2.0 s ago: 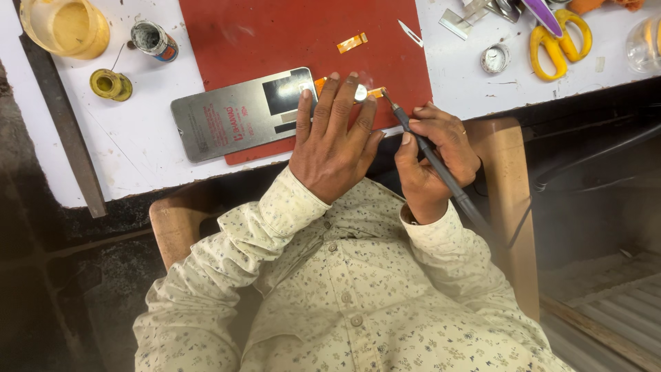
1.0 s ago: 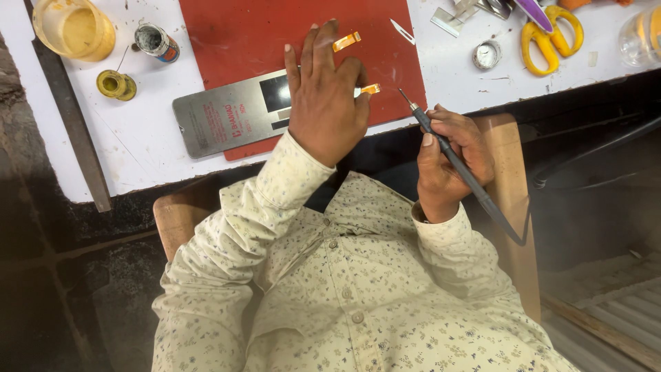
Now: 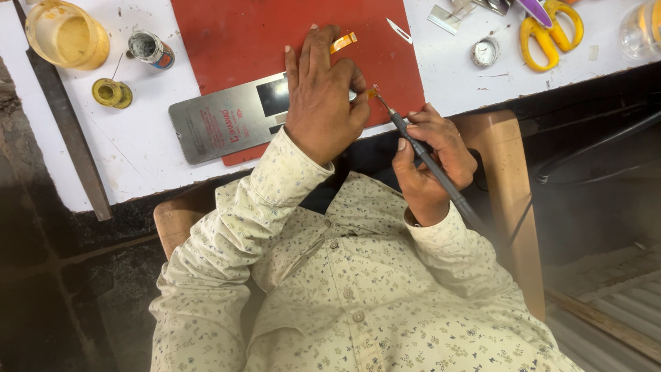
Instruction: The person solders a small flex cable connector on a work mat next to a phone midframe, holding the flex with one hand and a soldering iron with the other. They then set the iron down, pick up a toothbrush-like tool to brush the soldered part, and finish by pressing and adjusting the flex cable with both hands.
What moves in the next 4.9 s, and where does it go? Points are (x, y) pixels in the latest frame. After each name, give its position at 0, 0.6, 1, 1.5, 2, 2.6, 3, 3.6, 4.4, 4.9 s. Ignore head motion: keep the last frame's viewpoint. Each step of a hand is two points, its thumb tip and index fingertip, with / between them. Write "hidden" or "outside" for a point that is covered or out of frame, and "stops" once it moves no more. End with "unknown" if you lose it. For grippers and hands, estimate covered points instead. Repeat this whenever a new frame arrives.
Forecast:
left hand: (361, 93)/(353, 91) (362, 98)/(359, 94) (361, 99)/(357, 94) (360, 100)/(358, 96) (363, 100)/(359, 96) (363, 98)/(359, 95) (362, 99)/(360, 95) (364, 98)/(362, 94) (368, 98)/(366, 93) (369, 98)/(367, 93)

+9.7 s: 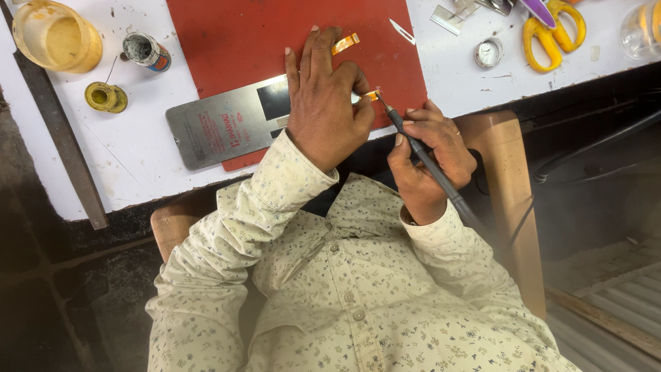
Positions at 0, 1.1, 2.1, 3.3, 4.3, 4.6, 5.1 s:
dark grey soldering iron: (429, 163) (431, 161) (458, 157) (429, 163) (435, 161) (470, 142) (476, 129)
right hand: (401, 133)/(408, 127) (403, 133)/(409, 123) (432, 129)/(441, 124) (401, 135)/(410, 128) (406, 133)/(413, 125) (445, 122)/(451, 117) (469, 115)/(449, 114)

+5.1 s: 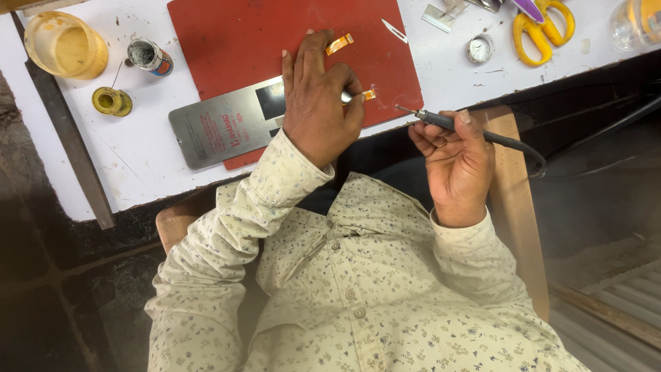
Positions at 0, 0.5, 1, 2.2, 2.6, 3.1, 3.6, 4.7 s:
dark grey soldering iron: (473, 131) (478, 135) (480, 76) (558, 87) (492, 86) (445, 93) (438, 36) (453, 88)
yellow solder wire spool: (112, 101) (112, 101) hidden (115, 88) (97, 69) (322, 110) (271, 101) (325, 119)
left hand: (351, 94)/(349, 93) (353, 90)/(348, 76) (186, 60)/(141, 48) (127, 95)/(80, 69) (116, 65)/(105, 53) (345, 120)/(341, 82) (302, 96)/(299, 72) (347, 130)/(346, 98)
right hand: (466, 117)/(446, 117) (464, 119)/(457, 111) (472, 59)/(463, 54) (565, 69)/(548, 67) (507, 73)/(483, 70) (451, 72)/(423, 81) (393, 14)/outside (453, 67)/(426, 80)

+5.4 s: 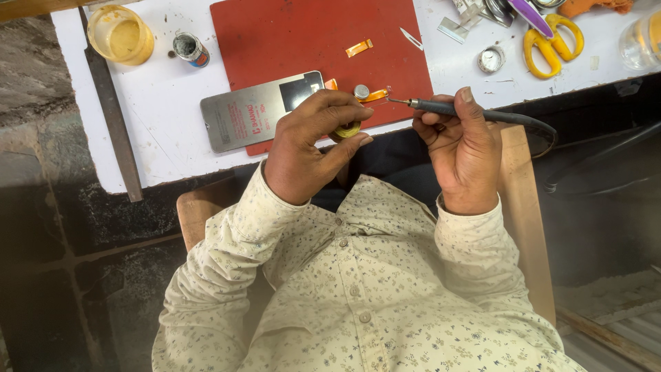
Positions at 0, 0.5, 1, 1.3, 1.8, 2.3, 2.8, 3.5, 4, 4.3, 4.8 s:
dark grey soldering iron: (467, 112) (466, 113) (466, 114) (466, 114) (468, 113) (469, 114) (479, 142) (479, 158) (473, 167) stops
yellow solder wire spool: (346, 127) (346, 127) (346, 127) (346, 127) (314, 110) (298, 111) (128, 68) (154, 71) stops
right hand: (468, 95)/(442, 104) (467, 95)/(440, 104) (467, 96)/(441, 105) (467, 96)/(440, 105) (469, 95)/(443, 106) (470, 98)/(445, 107) (456, 130)/(457, 118) (442, 143)/(450, 131) (432, 152)/(441, 140) stops

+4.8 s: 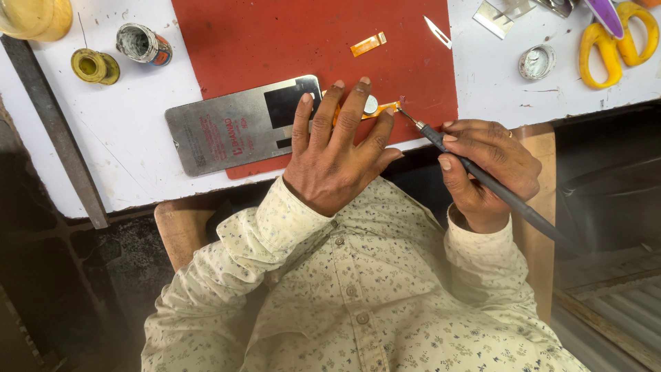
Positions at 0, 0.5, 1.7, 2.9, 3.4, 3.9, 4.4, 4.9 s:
right hand: (436, 153)/(449, 139) (437, 147)/(448, 136) (444, 147)/(453, 135) (434, 145)/(443, 136) (436, 140)/(445, 133) (439, 136)/(448, 129) (438, 137)/(447, 126) (437, 134)/(447, 122)

